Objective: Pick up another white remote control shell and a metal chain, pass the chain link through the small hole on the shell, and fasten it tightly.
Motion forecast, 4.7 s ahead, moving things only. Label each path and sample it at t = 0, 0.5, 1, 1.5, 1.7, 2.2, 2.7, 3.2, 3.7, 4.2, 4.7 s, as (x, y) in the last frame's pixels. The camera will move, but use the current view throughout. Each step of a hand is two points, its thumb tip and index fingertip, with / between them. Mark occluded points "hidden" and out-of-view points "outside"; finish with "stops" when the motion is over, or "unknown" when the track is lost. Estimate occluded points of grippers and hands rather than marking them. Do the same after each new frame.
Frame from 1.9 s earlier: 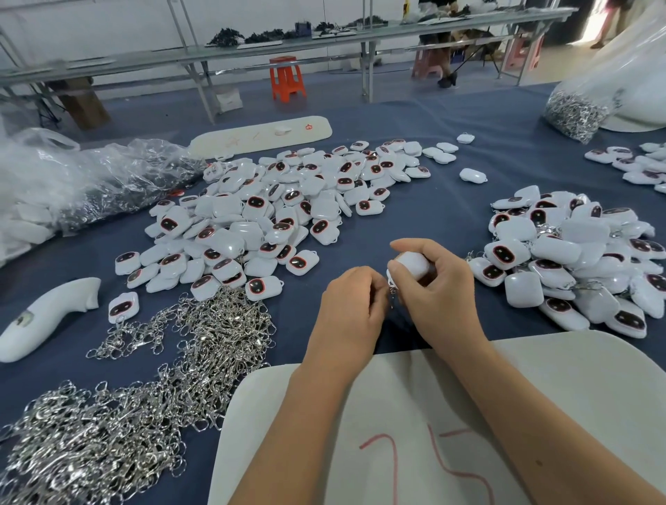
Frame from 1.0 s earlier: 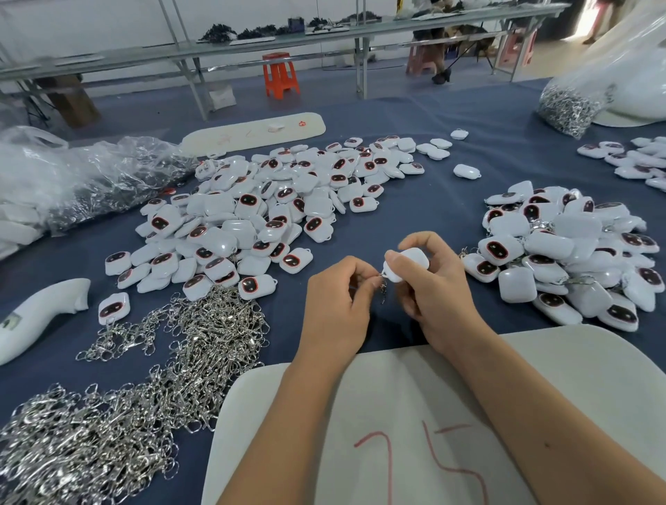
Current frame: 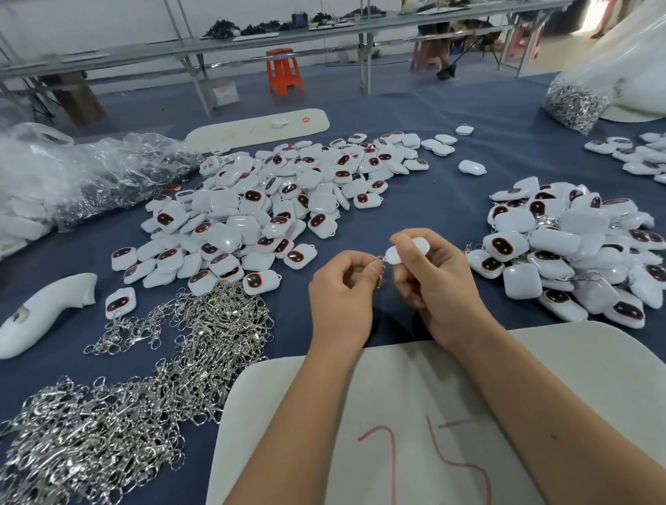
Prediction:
white remote control shell: (407, 250) (395, 253) (393, 252) (396, 255) (396, 252) (390, 258) (396, 254) (393, 258) (494, 227) (479, 228) (479, 228)
metal chain with clasp: (379, 269) (371, 266) (366, 255) (361, 265) (369, 256) (356, 263) (373, 263) (368, 266) (452, 228) hidden hidden
left hand: (374, 266)/(381, 271) (362, 270)/(367, 276) (362, 259)/(360, 256) (360, 266)/(366, 263) (366, 261)/(357, 250) (355, 267)/(358, 255) (370, 265)/(376, 258) (359, 267)/(369, 268) (418, 229)/(424, 224) (353, 257)/(359, 253) (247, 306)/(239, 290)
right hand: (396, 235)/(394, 244) (391, 252)/(377, 243) (390, 253)/(381, 243) (394, 256)/(382, 246) (396, 252)/(383, 242) (387, 258)/(377, 250) (395, 253)/(382, 243) (392, 254)/(381, 247) (483, 226)/(515, 208) (404, 251)/(395, 235) (274, 289)/(239, 265)

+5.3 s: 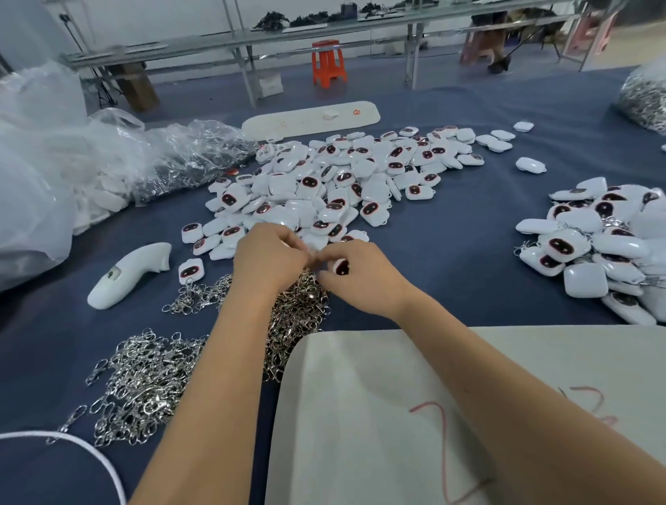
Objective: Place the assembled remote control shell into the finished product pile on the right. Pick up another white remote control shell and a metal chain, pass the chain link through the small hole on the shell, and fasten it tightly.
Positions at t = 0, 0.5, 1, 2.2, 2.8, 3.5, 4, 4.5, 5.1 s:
white remote control shell: (339, 267) (459, 258) (454, 265) (463, 262) (459, 262) (458, 262) (465, 261) (462, 264) (469, 261)
metal chain with clasp: (311, 261) (413, 250) (423, 261) (426, 260) (426, 264) (428, 264) (430, 261) stops
left hand: (316, 257)/(308, 258) (401, 248)/(398, 252) (422, 263)/(422, 263) (419, 258)/(425, 261) (414, 258)/(422, 265) (416, 256)/(422, 262) (421, 253)/(426, 258) stops
right hand: (322, 274)/(314, 275) (421, 252)/(421, 256) (431, 259)/(426, 257) (435, 254)/(427, 253) (434, 256)/(427, 257) (438, 252)/(432, 254) (437, 254)/(427, 257) (441, 251)/(430, 256) (441, 254)/(432, 259)

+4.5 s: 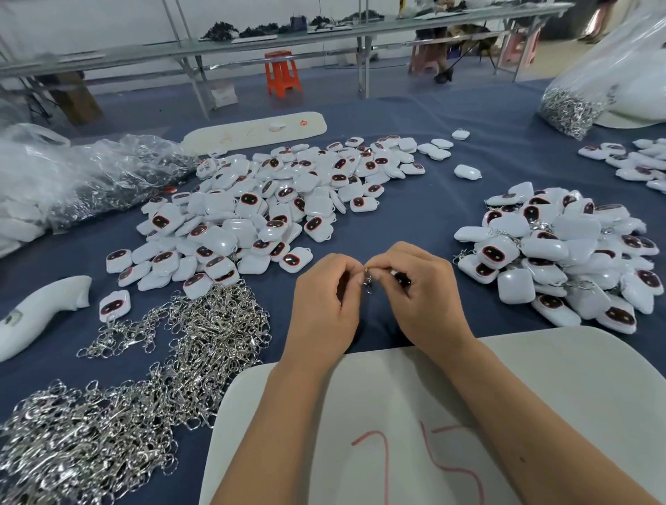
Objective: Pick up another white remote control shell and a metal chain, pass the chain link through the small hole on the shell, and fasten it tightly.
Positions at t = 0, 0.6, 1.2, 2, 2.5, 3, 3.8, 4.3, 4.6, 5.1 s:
metal chain with clasp: (368, 280) (370, 276) (365, 276) (368, 277) (367, 276) (370, 274) (383, 293) stops
left hand: (356, 272)/(362, 280) (359, 271)/(365, 276) (352, 272)/(358, 280) (354, 273)/(362, 281) (353, 270)/(361, 280) (355, 270)/(362, 275) (369, 284)/(374, 292) (373, 285)/(379, 296) (372, 288)/(378, 297) (369, 288)/(376, 296)
right hand: (380, 266)/(369, 272) (380, 269)/(371, 275) (380, 262)/(371, 270) (382, 266)/(375, 274) (382, 257)/(374, 271) (379, 263)/(370, 272) (392, 250)/(399, 263) (395, 257)/(397, 267) (395, 261)/(397, 271) (396, 267)/(395, 273)

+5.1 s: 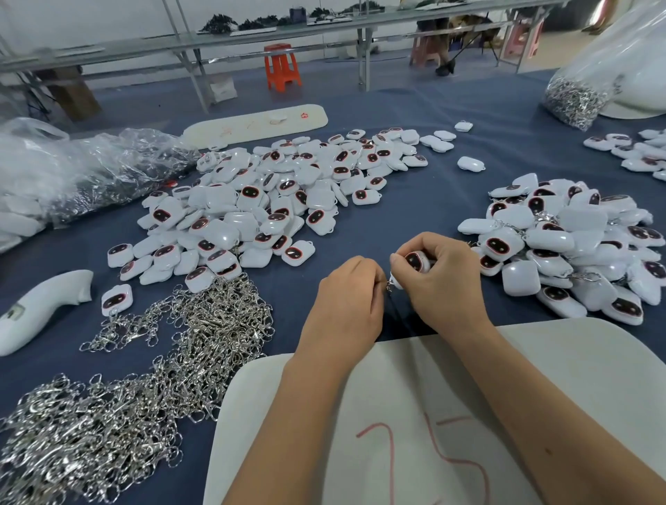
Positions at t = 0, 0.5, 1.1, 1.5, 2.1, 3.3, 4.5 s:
white remote control shell: (410, 267) (411, 264) (408, 263) (390, 263) (399, 252) (392, 247) (392, 244)
metal chain with clasp: (389, 286) (391, 280) (392, 272) (374, 274) (379, 273) (366, 255) (366, 247)
left hand: (372, 281)/(380, 288) (375, 291)/(382, 297) (390, 277)/(395, 268) (362, 269)/(369, 274) (363, 270)/(368, 276) (360, 263)/(366, 258) (364, 260)/(371, 254)
right hand: (399, 259)/(398, 266) (395, 260)/(399, 267) (406, 244)/(405, 254) (389, 252)/(385, 257) (392, 242)/(388, 246) (381, 259)/(378, 239) (383, 256)/(378, 235)

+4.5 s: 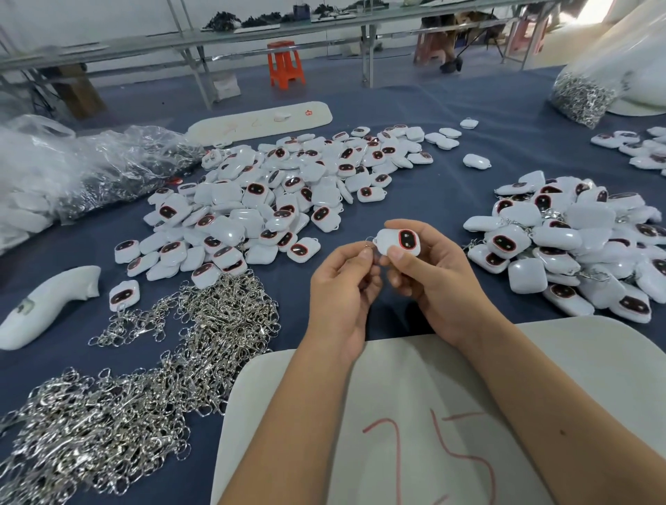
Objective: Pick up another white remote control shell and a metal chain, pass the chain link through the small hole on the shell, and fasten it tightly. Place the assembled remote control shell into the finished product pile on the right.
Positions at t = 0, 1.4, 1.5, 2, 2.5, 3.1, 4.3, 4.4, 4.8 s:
white remote control shell: (398, 242) (493, 223) (536, 211) (586, 217) stops
metal chain with clasp: (371, 244) (451, 229) (476, 244) hidden hidden hidden hidden hidden hidden
white remote control shell: (303, 250) (303, 250) (303, 250) (303, 250) hidden hidden (414, 265) stops
metal chain with clasp: hidden hidden hidden hidden hidden (257, 293) (384, 258) (376, 266) (375, 266)
left hand: (370, 256)/(377, 250) (428, 231)/(445, 227) (446, 210)/(468, 211) (376, 225)/(390, 227) (268, 311)/(264, 287) (253, 278)/(250, 298) (370, 267)/(371, 265) stops
right hand: (389, 252)/(384, 232) (493, 223)/(515, 201) (515, 219)/(580, 189) (434, 240)/(433, 214) (304, 278)/(286, 246) (279, 289)/(267, 280) (379, 264)/(373, 250) (383, 267)/(377, 266) (382, 265)/(379, 260)

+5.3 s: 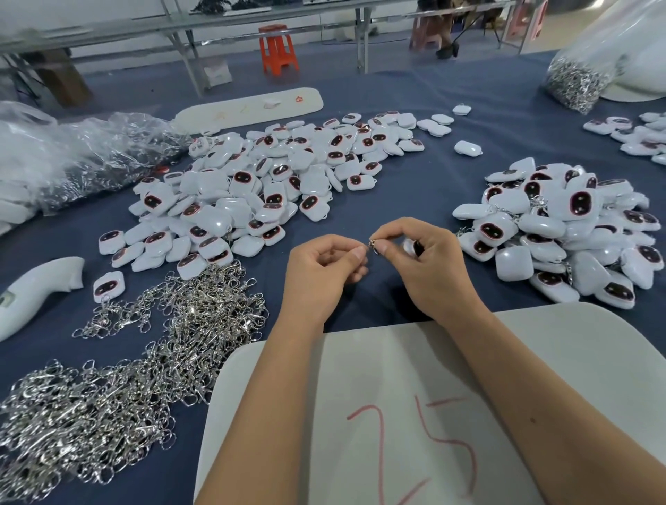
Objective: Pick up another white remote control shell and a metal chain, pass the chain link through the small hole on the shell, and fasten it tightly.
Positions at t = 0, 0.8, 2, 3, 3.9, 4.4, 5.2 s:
white remote control shell: (413, 247) (406, 253) (406, 255) (402, 258) (409, 252) (413, 236) (404, 243)
metal chain with clasp: (371, 248) (368, 252) (372, 256) (374, 263) (379, 259) (374, 260) (381, 268)
left hand: (358, 253)/(363, 254) (357, 254)/(364, 258) (363, 245)/(370, 249) (360, 254)/(368, 259) (360, 244)/(367, 251) (356, 248)/(365, 255) (364, 262)/(375, 268)
right hand: (380, 246)/(375, 246) (375, 250)/(371, 251) (372, 253)/(365, 249) (374, 257)/(368, 269) (379, 248)/(370, 256) (406, 236)/(398, 209) (393, 234)/(395, 232)

